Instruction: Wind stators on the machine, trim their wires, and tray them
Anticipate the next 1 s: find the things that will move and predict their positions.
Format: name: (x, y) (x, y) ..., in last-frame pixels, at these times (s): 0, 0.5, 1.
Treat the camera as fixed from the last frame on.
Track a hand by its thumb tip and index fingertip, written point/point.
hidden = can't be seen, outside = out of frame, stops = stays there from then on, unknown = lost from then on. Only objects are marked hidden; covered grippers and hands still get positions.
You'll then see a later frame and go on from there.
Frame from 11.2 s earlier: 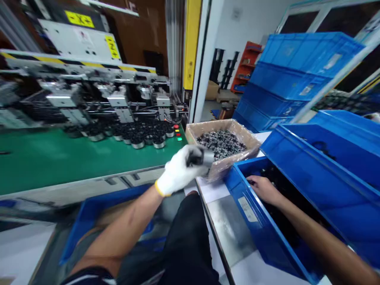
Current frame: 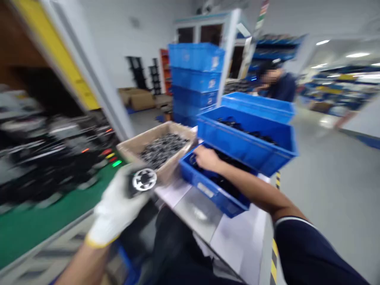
silver cylindrical stator core: (143, 180) (126, 219) (127, 216)
left hand: (151, 184)/(146, 167) (140, 226)/(128, 201) (138, 230)/(127, 201)
right hand: (195, 157)/(193, 157) (159, 199)/(151, 200) (158, 202)/(154, 201)

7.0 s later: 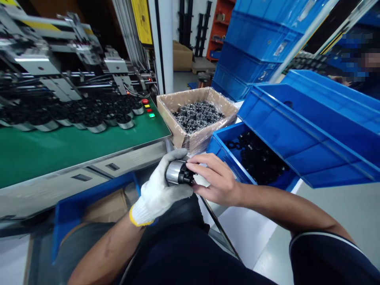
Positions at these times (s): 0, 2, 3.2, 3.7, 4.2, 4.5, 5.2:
silver cylindrical stator core: (175, 173) (172, 173) (188, 157) (203, 156) (196, 179) (197, 181) (194, 170)
black pronged insulator cap: (186, 175) (181, 174) (188, 164) (200, 151) (195, 170) (197, 170) (194, 162)
left hand: (190, 186)/(183, 153) (182, 192)/(178, 151) (188, 160)/(188, 142) (207, 171)/(197, 153) (210, 202)/(200, 162) (206, 200)/(201, 167) (199, 189)/(195, 155)

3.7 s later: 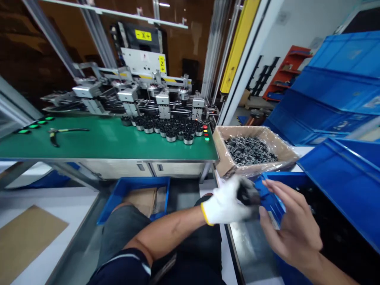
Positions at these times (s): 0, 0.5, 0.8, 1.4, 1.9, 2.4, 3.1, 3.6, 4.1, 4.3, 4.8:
silver cylindrical stator core: (248, 193) (239, 214) (239, 217) (237, 204) (209, 182) (146, 133) (153, 136) stops
black pronged insulator cap: (246, 186) (241, 204) (243, 206) (240, 195) (209, 173) (146, 128) (153, 131) stops
silver cylindrical stator core: hidden hidden hidden hidden hidden hidden hidden (247, 136) (200, 180) (198, 183) (199, 187)
left hand: (252, 211)/(245, 187) (255, 249)/(252, 198) (251, 243)/(252, 204) (243, 228)/(246, 190) (214, 188)/(210, 169) (154, 134)/(151, 126) unknown
right hand: (258, 207)/(267, 185) (249, 215)/(241, 198) (248, 217)/(237, 196) (248, 207)/(247, 196) (236, 210)/(245, 182) (269, 192)/(264, 180) (278, 233)/(271, 231) (275, 231)/(264, 227) unknown

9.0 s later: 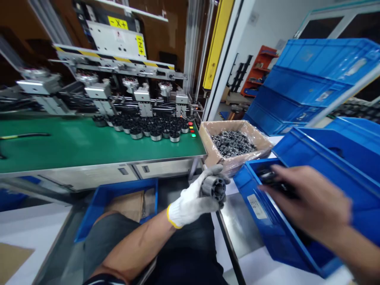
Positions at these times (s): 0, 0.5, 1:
left hand: (218, 207)/(221, 169) (234, 216)/(225, 169) (236, 218)/(228, 179)

